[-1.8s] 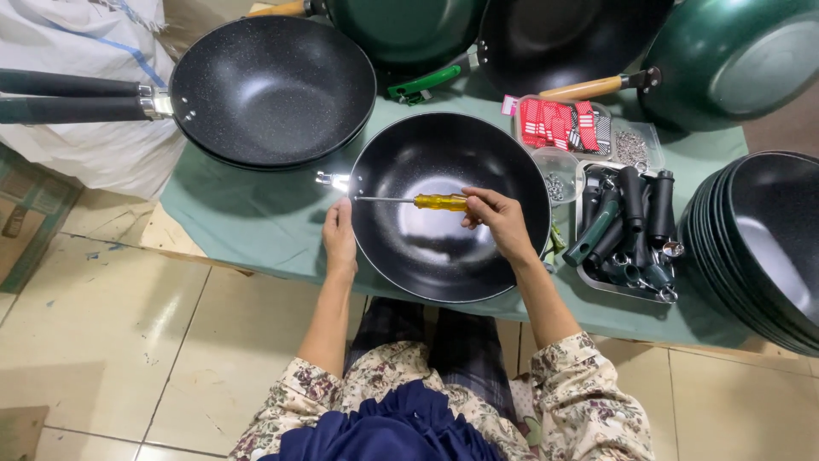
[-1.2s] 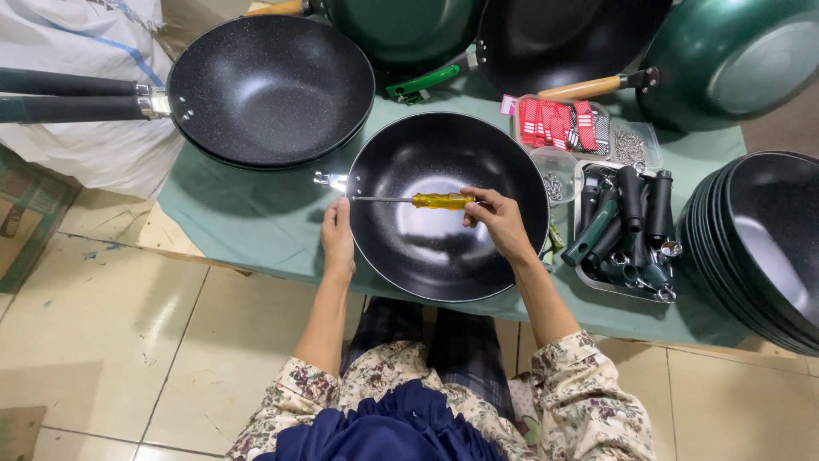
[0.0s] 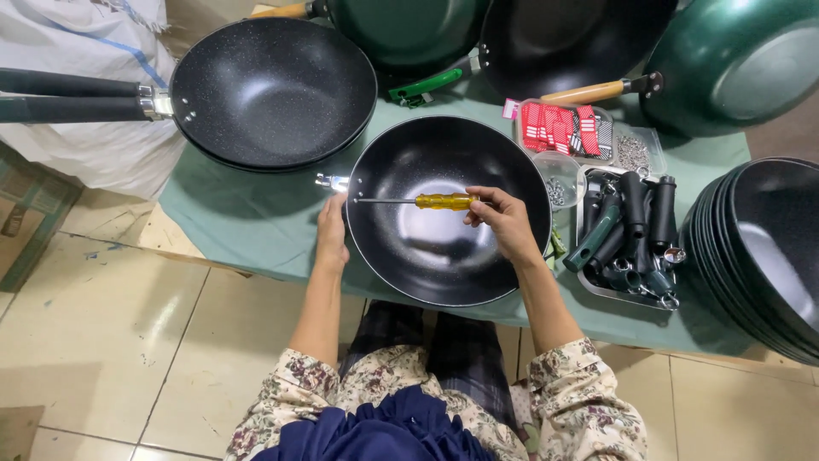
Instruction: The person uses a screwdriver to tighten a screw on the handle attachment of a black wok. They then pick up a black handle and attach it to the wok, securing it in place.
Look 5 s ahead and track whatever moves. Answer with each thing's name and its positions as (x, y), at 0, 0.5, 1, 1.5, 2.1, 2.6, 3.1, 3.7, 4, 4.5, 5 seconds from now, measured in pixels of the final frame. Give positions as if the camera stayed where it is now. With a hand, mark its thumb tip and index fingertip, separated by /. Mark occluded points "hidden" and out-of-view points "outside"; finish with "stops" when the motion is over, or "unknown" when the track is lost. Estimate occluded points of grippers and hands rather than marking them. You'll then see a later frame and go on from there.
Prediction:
yellow-handled screwdriver: (420, 201) (423, 177) (424, 184) (421, 183) (422, 185) (421, 184) (427, 188) stops
left hand: (342, 193)/(347, 194) (350, 175)/(354, 193) stops
right hand: (471, 204)/(468, 189) (473, 182)/(470, 169) (474, 187)/(472, 176) (471, 188)/(469, 176) (472, 184)/(471, 180) (470, 189)/(474, 175) (476, 187)/(478, 178) (475, 188)/(476, 178) (476, 188)/(477, 176) (471, 187)/(473, 178) (471, 182)/(472, 182)

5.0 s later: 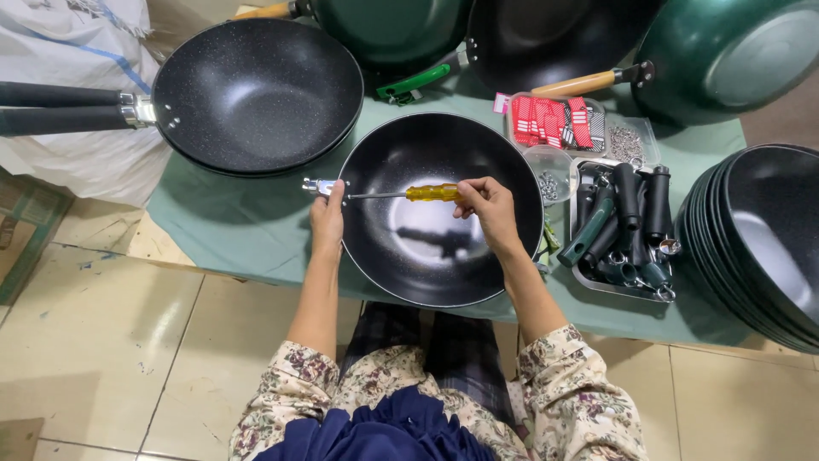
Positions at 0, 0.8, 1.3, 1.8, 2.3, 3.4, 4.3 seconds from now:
left hand: (341, 182)/(339, 197) (342, 185)/(340, 198) (342, 183)/(338, 198) (333, 198)/(337, 205) stops
right hand: (459, 183)/(461, 182) (459, 187)/(456, 179) (462, 187)/(457, 177) (460, 187)/(454, 177) (460, 187)/(454, 176) (455, 199)/(453, 182) (457, 197)/(455, 181)

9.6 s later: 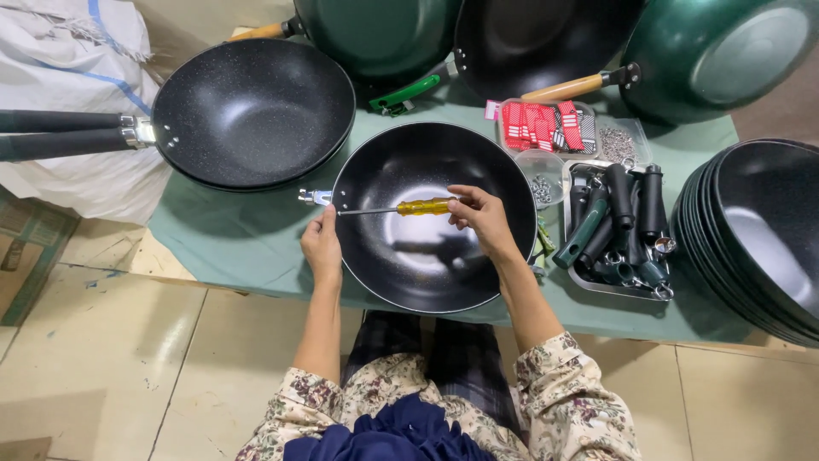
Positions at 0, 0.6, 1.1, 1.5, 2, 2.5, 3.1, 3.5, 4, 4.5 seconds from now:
yellow-handled screwdriver: (402, 209) (402, 209) (400, 209) (400, 210) (401, 209) (401, 209) (402, 211) (413, 226) (511, 256) (608, 340)
left hand: (331, 210)/(333, 219) (331, 210)/(334, 218) (330, 209)/(333, 218) (331, 209)/(333, 217) (329, 209)/(333, 218) (330, 209)/(333, 218) (329, 228)/(315, 224) (399, 231)/(375, 219) (492, 254)/(469, 223) (596, 359)/(577, 314)
right hand: (447, 203)/(449, 191) (448, 200)/(449, 198) (447, 209)/(449, 197) (447, 207)/(448, 201) (447, 205)/(445, 198) (444, 213)/(444, 201) (446, 212)/(447, 199) (450, 226)/(450, 214) (518, 308)/(525, 288) (590, 402)/(602, 386)

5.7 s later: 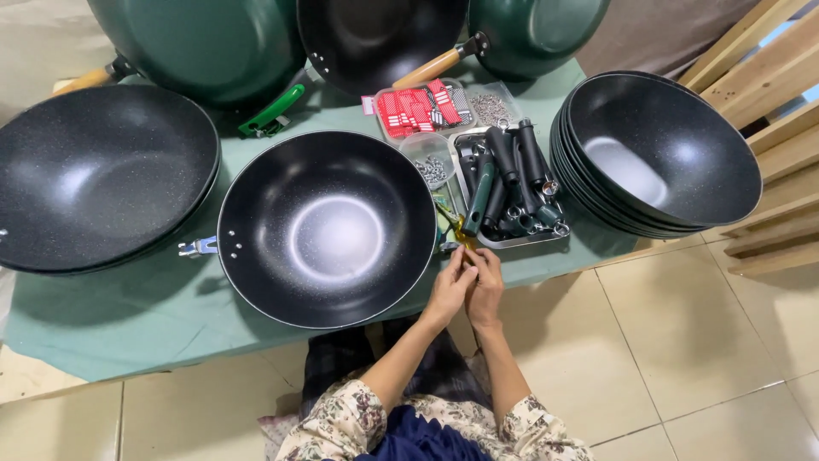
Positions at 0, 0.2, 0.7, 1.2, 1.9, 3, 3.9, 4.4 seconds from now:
yellow-handled screwdriver: (462, 236) (459, 232) (436, 225) (444, 239) stops
black wok with metal handle bracket: (328, 229) (328, 229) (330, 232) (334, 233) (348, 242) (329, 247) (322, 238) (321, 236)
left hand: (475, 270)/(462, 245) (474, 272)/(463, 249) (424, 282)/(433, 287) (394, 307)/(403, 308) (356, 330)/(357, 330) (247, 281)/(233, 274) (260, 288)/(231, 276) (242, 270)/(221, 256)
right hand: (466, 262)/(467, 251) (464, 261)/(467, 250) (436, 221)/(443, 207) (440, 236)/(445, 214) (445, 264)/(460, 228) (433, 276)/(444, 248) (426, 241)/(439, 216) (419, 266)/(434, 241)

